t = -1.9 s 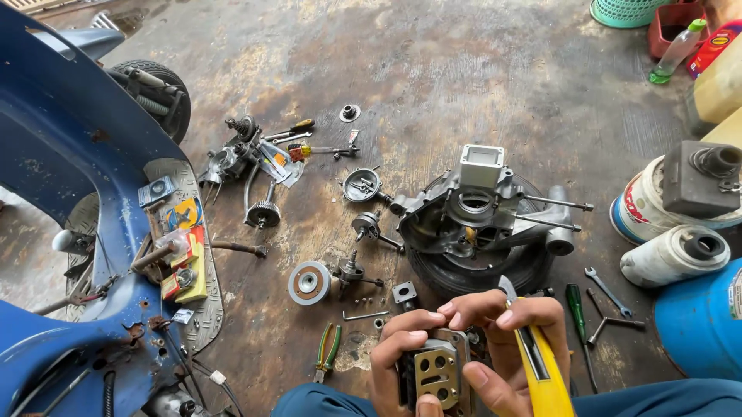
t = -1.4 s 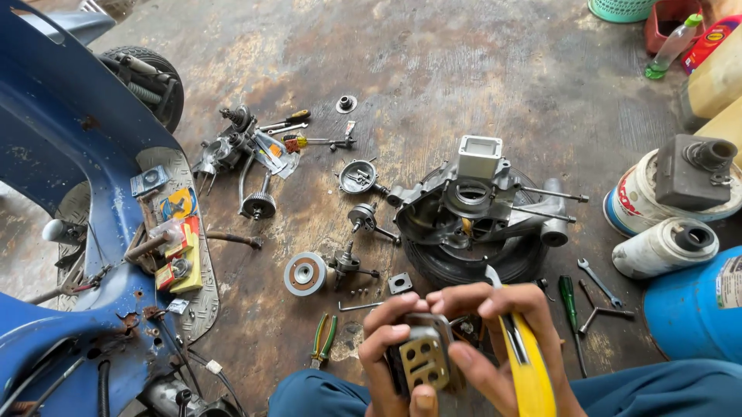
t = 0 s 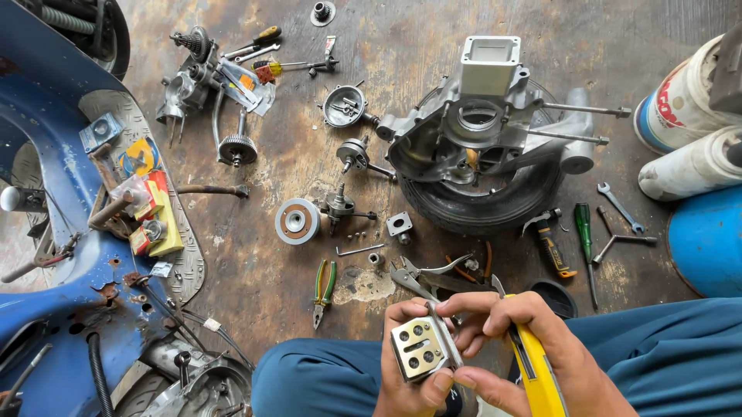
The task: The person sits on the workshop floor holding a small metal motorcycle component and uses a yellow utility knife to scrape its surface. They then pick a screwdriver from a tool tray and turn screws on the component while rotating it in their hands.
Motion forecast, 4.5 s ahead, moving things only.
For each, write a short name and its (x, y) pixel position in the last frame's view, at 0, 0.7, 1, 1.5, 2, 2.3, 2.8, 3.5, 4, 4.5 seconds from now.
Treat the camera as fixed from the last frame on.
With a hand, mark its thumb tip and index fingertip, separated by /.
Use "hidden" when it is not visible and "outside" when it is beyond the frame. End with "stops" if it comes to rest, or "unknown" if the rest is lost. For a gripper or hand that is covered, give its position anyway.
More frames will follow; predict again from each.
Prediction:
yellow utility knife: (533, 365) (532, 387) (563, 383) (609, 357) (526, 407) (513, 406) (514, 404) (524, 402) stops
left hand: (445, 369)/(423, 309) (444, 388)/(437, 320) (442, 389)/(433, 319) (444, 376)/(424, 314) (454, 370)/(410, 320) (454, 369)/(409, 321) (456, 369)/(410, 322) (459, 370)/(413, 321) stops
right hand: (467, 382)/(493, 334) (462, 416)/(492, 353) (509, 344)/(525, 318) (534, 349)/(536, 323) (472, 390)/(478, 364) (467, 388)/(471, 364) (469, 389)/(468, 361) (475, 385)/(473, 354) stops

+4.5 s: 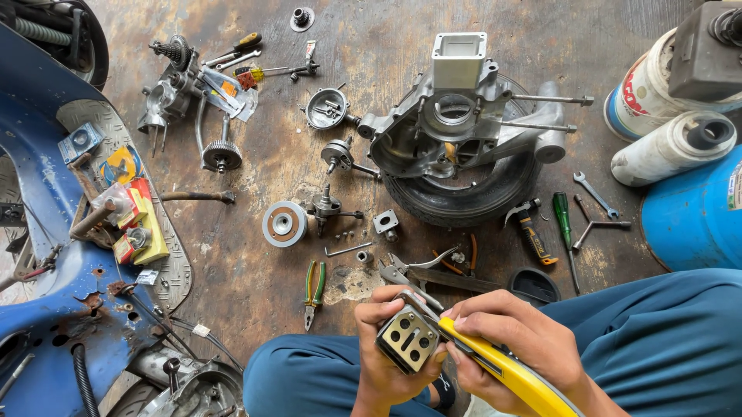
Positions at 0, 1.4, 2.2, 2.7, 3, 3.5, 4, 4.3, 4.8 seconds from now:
metal reed valve block: (410, 337) (399, 288) (415, 280) (410, 281) (434, 304) (439, 299) (442, 300) (450, 296) (458, 300)
yellow utility knife: (503, 367) (542, 308) (514, 317) (552, 302) (537, 284) (533, 283) (543, 288) (554, 277) (560, 272)
left hand: (445, 349)/(399, 304) (406, 323)/(393, 274) (430, 309)/(432, 307) (404, 301)/(412, 304) (391, 306)/(403, 322) (385, 300)/(399, 307) (348, 277)/(367, 286) (401, 280)/(391, 318) (423, 286)/(443, 284)
right hand: (455, 354)/(455, 326) (480, 318)/(482, 293) (459, 325)/(460, 302) (489, 310)/(491, 290) (487, 262)/(484, 238) (467, 280)/(478, 242) (473, 283)/(491, 243) (484, 275)/(497, 238) (490, 278)/(503, 239)

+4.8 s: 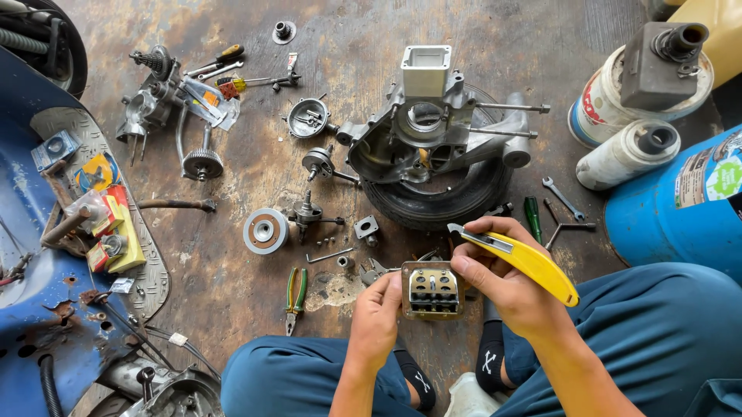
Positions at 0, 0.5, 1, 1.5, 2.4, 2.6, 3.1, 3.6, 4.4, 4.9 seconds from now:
metal reed valve block: (432, 291) (422, 307) (420, 316) (411, 314) (403, 316) (404, 325) (405, 328) (408, 334) (415, 331) (409, 336)
yellow utility knife: (523, 258) (505, 258) (494, 262) (484, 265) (492, 278) (493, 285) (485, 291) (480, 295) (471, 282) (544, 272)
left hand: (400, 279)/(420, 278) (398, 311)/(418, 294) (395, 320)/(418, 292) (421, 350)/(382, 266) (426, 348)/(395, 291) (418, 362)/(402, 298) (404, 349)/(402, 283) (409, 337)/(394, 261) (413, 332)/(396, 254) (403, 333)/(411, 258)
right hand: (461, 267)/(472, 230) (445, 272)/(450, 236) (438, 281)/(439, 245) (431, 283)/(430, 252) (442, 297)/(441, 241) (445, 305)/(436, 249) (442, 323)/(428, 254) (438, 334)/(425, 250) (439, 316)/(425, 244) (507, 229)/(499, 247)

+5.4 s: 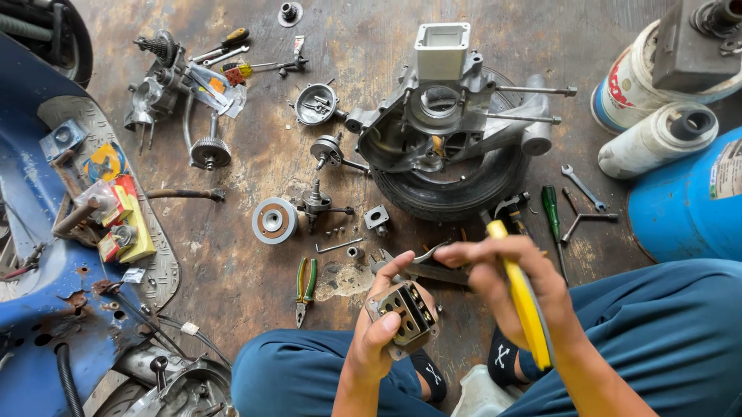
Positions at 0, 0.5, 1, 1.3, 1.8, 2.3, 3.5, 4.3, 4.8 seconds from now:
metal reed valve block: (403, 317) (465, 278) (451, 288) (429, 316) (426, 324) (426, 326) (428, 323) (426, 319) (407, 306)
yellow utility knife: (523, 299) (553, 284) (538, 297) (507, 321) (503, 328) (502, 331) (500, 336) (496, 340) (524, 345)
left hand: (393, 315)/(409, 254) (342, 274)/(404, 258) (375, 283)/(387, 291) (384, 301)/(409, 259) (394, 315)/(412, 262) (396, 318)/(417, 267) (412, 341)/(426, 272) (422, 338)/(406, 264) (428, 338)/(361, 280)
right hand: (476, 272)/(476, 256) (491, 319)/(533, 260) (474, 327)/(515, 273) (453, 348)/(482, 302) (447, 358)/(477, 309) (450, 361)/(475, 316) (452, 362)/(470, 323) (449, 354)/(459, 327) (441, 351)/(498, 338)

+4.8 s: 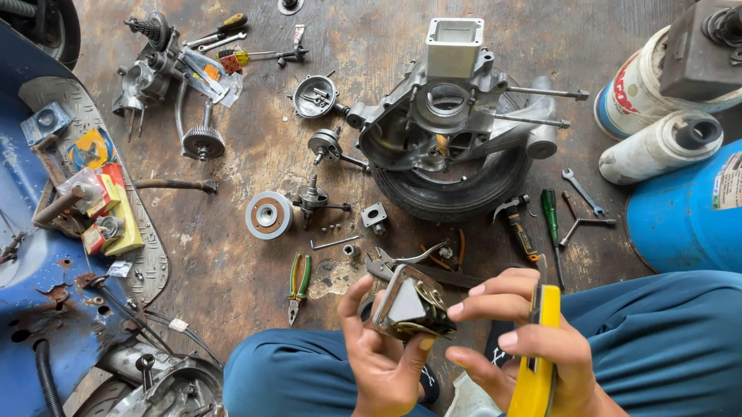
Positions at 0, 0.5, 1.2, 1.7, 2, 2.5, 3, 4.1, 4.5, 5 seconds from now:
metal reed valve block: (413, 305) (405, 312) (406, 313) (409, 314) (408, 317) (413, 303) (416, 291) (408, 326) stops
yellow utility knife: (539, 350) (528, 351) (550, 341) (530, 341) (544, 336) (500, 315) (495, 313) (494, 341) stops
left hand: (434, 338)/(365, 276) (424, 333)/(358, 312) (424, 333)/(365, 315) (422, 334)/(369, 320) (421, 336)/(368, 322) (431, 341)/(375, 294) (421, 323)/(382, 276) (399, 285)/(380, 245) (400, 286)/(386, 250) (444, 334)/(399, 270)
right hand: (449, 353)/(514, 343) (449, 352)/(502, 345) (470, 335)/(526, 317) (460, 344)/(502, 328) (469, 335)/(524, 304) (449, 379)/(470, 287) (446, 340)/(476, 289) (433, 356)/(468, 316) (435, 358)/(466, 318) (438, 360)/(454, 327)

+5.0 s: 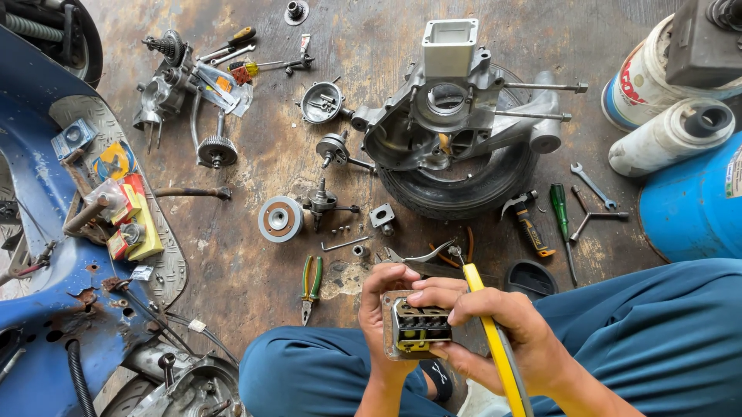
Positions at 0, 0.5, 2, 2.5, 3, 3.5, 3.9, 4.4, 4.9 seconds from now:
metal reed valve block: (416, 324) (421, 321) (438, 311) (423, 316) (421, 311) (424, 308) stops
yellow utility knife: (497, 341) (505, 339) (510, 327) (504, 338) (497, 333) stops
left hand: (449, 332)/(403, 271) (450, 329)/(405, 280) (421, 333)/(405, 288) (392, 322)/(399, 293) (408, 331)/(391, 313) (413, 327)/(400, 315) (419, 322)/(402, 314) stops
right hand: (442, 358)/(456, 324) (450, 353)/(467, 315) (461, 344)/(490, 304) (443, 371)/(493, 317) (446, 355)/(485, 317) (449, 356)/(486, 316) (454, 359)/(486, 319) (453, 357)/(481, 321) (458, 356)/(488, 318)

